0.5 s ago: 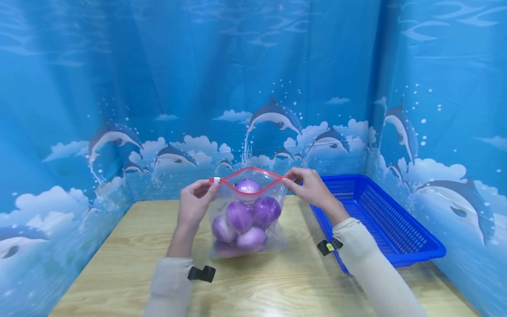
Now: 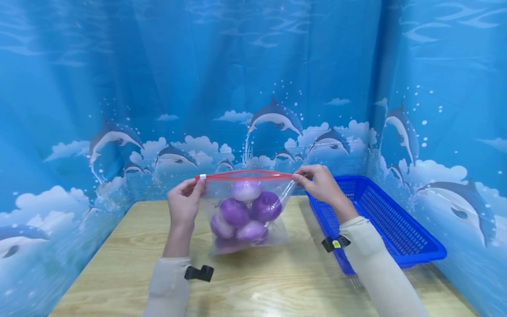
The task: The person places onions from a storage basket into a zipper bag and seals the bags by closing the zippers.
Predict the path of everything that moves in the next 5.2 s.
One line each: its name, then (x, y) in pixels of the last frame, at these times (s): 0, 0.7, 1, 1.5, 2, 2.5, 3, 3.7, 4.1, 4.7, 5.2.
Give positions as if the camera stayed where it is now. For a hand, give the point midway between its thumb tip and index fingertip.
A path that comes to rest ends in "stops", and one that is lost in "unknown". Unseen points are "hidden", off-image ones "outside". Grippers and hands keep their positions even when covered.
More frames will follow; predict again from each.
clear zipper bag of purple onions: (247, 214) (253, 218) (253, 220) (252, 219) (251, 217) (250, 216) (252, 225) (253, 227) (256, 225) (244, 219) (247, 217)
left hand: (205, 180) (215, 180) (221, 181) (220, 181) (218, 177) (218, 179) (220, 181) (222, 183) (218, 181) (199, 180) (208, 178)
right hand: (292, 178) (270, 175) (233, 182) (225, 185) (247, 184) (242, 185) (251, 190) (257, 192) (262, 187) (287, 183) (289, 185)

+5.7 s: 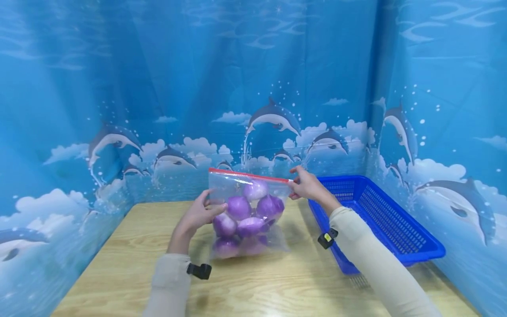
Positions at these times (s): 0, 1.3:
left hand: (220, 197) (225, 207)
right hand: (287, 178) (254, 201)

